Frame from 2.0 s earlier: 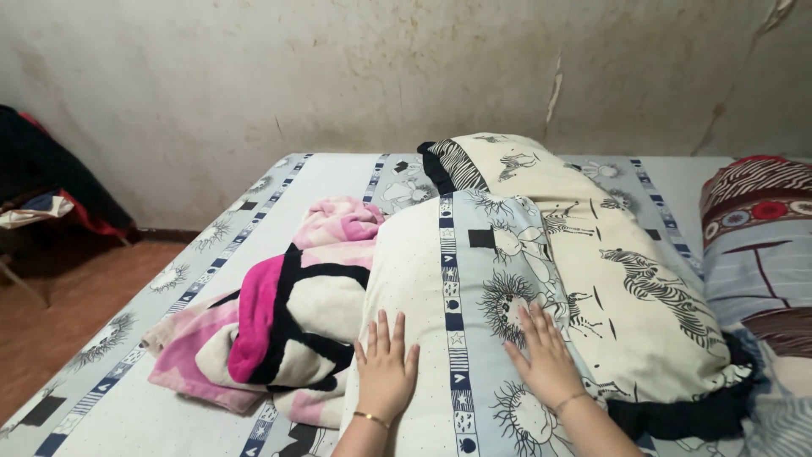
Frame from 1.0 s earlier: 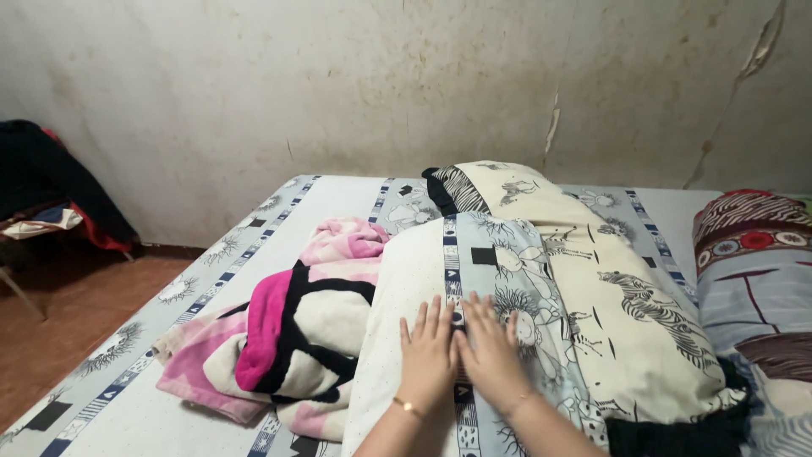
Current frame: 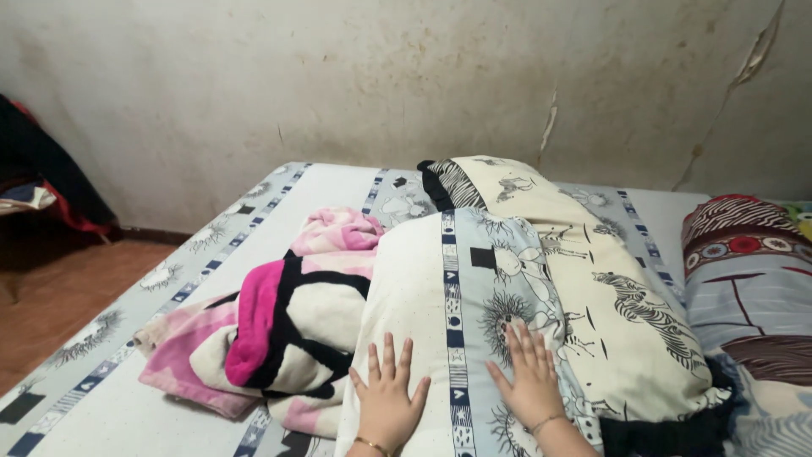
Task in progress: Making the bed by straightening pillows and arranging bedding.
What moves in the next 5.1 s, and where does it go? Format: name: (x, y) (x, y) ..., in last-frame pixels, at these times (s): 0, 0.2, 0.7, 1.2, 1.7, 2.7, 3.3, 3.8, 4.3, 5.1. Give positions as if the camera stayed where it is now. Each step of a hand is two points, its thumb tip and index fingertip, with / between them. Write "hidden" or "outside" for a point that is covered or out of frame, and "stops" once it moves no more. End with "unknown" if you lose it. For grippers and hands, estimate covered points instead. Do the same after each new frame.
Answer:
left hand: (427, 382)/(406, 341) (424, 391)/(405, 345) outside/(429, 412) outside/(398, 420) (465, 432)/(456, 390) (381, 418)/(370, 400) (435, 402)/(423, 363) (414, 404)/(400, 366) (405, 418)/(388, 385) (426, 385)/(419, 351)
right hand: (489, 364)/(510, 325) (506, 383)/(526, 343) (480, 447)/(486, 394) outside/(514, 418) (496, 435)/(490, 398) (544, 447)/(554, 412) (465, 417)/(470, 372) (514, 415)/(525, 376) unknown

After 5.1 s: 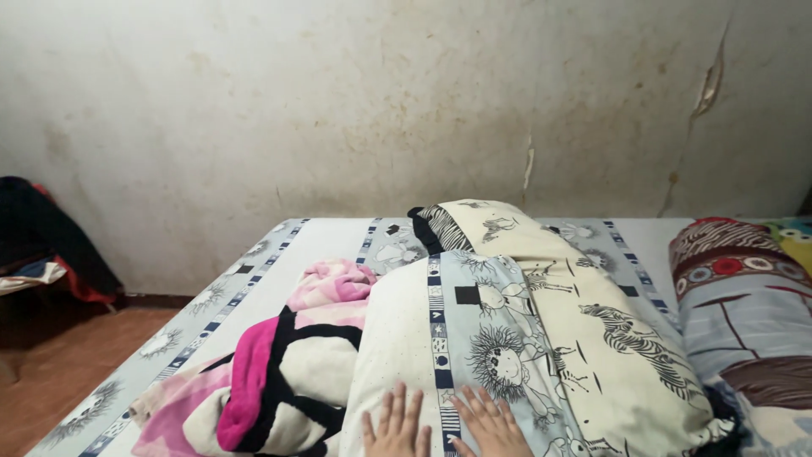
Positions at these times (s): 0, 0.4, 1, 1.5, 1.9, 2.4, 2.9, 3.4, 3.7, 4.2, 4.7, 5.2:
left hand: (427, 425)/(417, 390) (411, 430)/(398, 397) (403, 443)/(394, 417) (441, 410)/(433, 381) (412, 412)/(401, 382) (395, 439)/(381, 402) outside/(477, 437) (397, 456)/(383, 419) (369, 437)/(338, 404) (476, 456)/(463, 414) (380, 424)/(352, 396) outside/(486, 431)
right hand: (454, 439)/(458, 395) (490, 442)/(498, 399) outside/(538, 435) (460, 415)/(461, 385) (468, 422)/(475, 380) (513, 439)/(527, 395) (532, 451)/(540, 408) (526, 453)/(533, 413) (530, 450)/(535, 410) (532, 454)/(539, 411) (537, 448)/(543, 404) (532, 450)/(538, 405)

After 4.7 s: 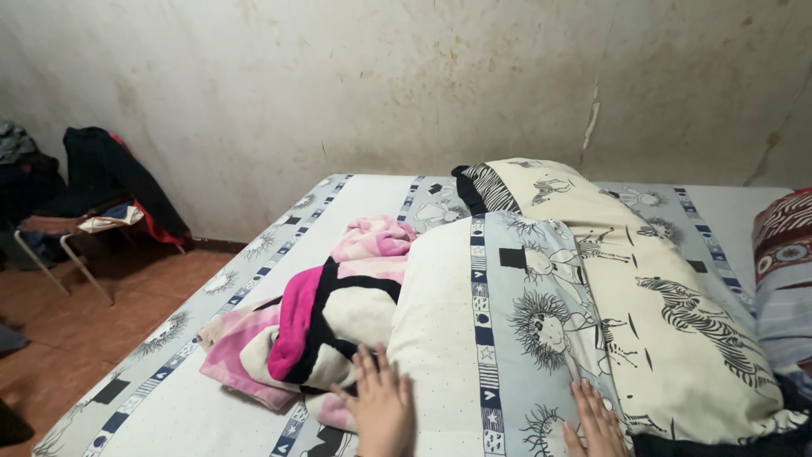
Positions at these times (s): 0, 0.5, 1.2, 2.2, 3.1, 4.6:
left hand: (409, 381)/(384, 352) (516, 431)/(514, 400) (425, 361)/(407, 325) (439, 369)/(429, 334) (526, 430)/(527, 399) (482, 410)/(480, 382)
right hand: (567, 422)/(578, 381) (562, 424)/(573, 381) (567, 422)/(578, 380) (568, 423)/(577, 383) (568, 426)/(576, 382) (506, 420)/(501, 393)

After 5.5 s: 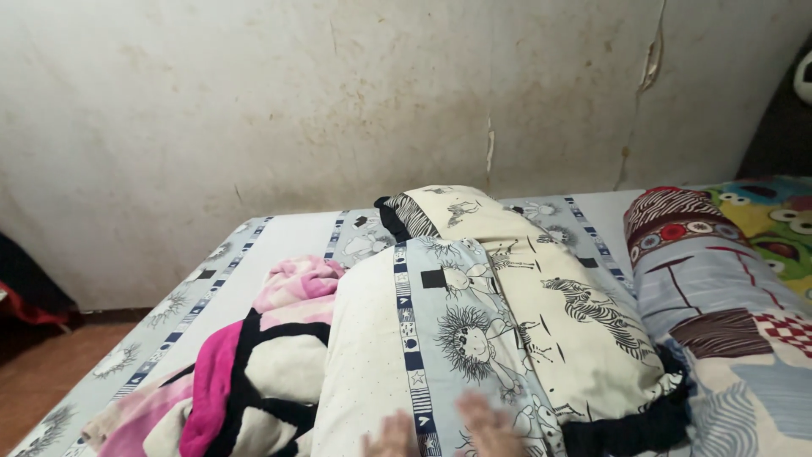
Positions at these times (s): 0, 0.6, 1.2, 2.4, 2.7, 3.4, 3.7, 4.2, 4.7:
left hand: (414, 426)/(400, 407) (394, 374)/(376, 342) (393, 418)/(372, 383) (408, 370)/(390, 338) (405, 386)/(382, 352) (396, 455)/(393, 421) outside/(402, 443) (415, 388)/(404, 352) (421, 427)/(399, 384)
right hand: (464, 446)/(467, 398) (434, 365)/(441, 327) (496, 413)/(503, 370) (430, 369)/(439, 330) (444, 381)/(457, 337) (510, 428)/(494, 392) (505, 443)/(492, 397) (419, 377)/(415, 341) (426, 433)/(429, 361)

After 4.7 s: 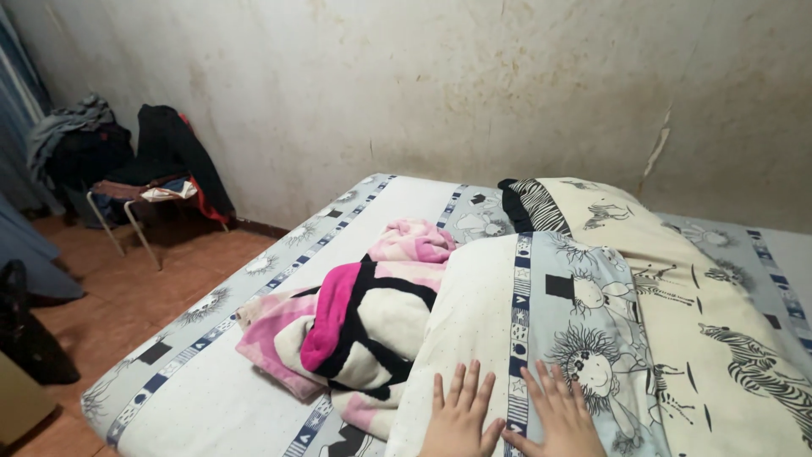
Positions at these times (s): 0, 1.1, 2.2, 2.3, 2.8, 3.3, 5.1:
left hand: (500, 423)/(488, 373) (485, 401)/(484, 378) (495, 439)/(484, 389) (495, 448)/(483, 395) (469, 451)/(463, 446) (457, 426)/(459, 402) (428, 419)/(406, 402)
right hand: (503, 431)/(525, 364) (534, 407)/(543, 368) (527, 442)/(545, 390) (532, 452)/(551, 402) outside/(540, 432) (513, 445)/(511, 419) (444, 326)/(436, 298)

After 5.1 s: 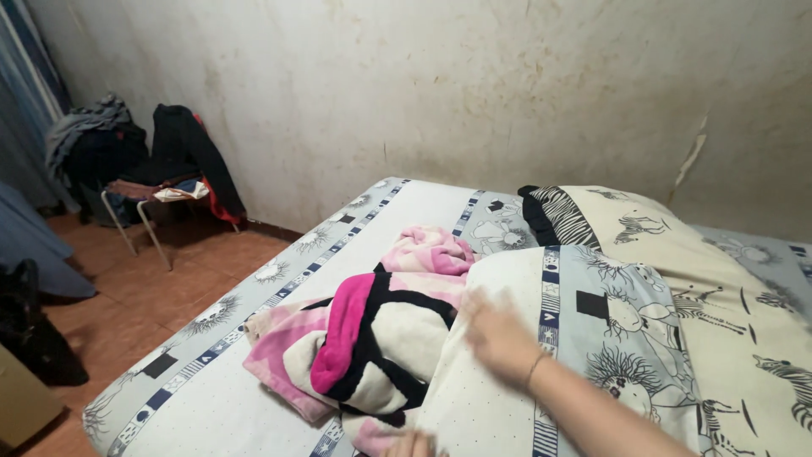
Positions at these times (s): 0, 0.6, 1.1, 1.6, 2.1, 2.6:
white and blue cartoon-print pillow: (556, 383) (556, 383) (556, 383) (545, 406) (698, 356) (653, 365)
left hand: (448, 438)/(424, 419) (440, 425)/(438, 407) (466, 450)/(440, 409) outside/(443, 404) (600, 395)/(561, 356) (490, 421)/(479, 375)
right hand: (468, 342)/(460, 311) (485, 311)/(476, 296) (562, 312)/(576, 285) (600, 391)/(645, 394) (767, 334)/outside (570, 358)/(595, 321)

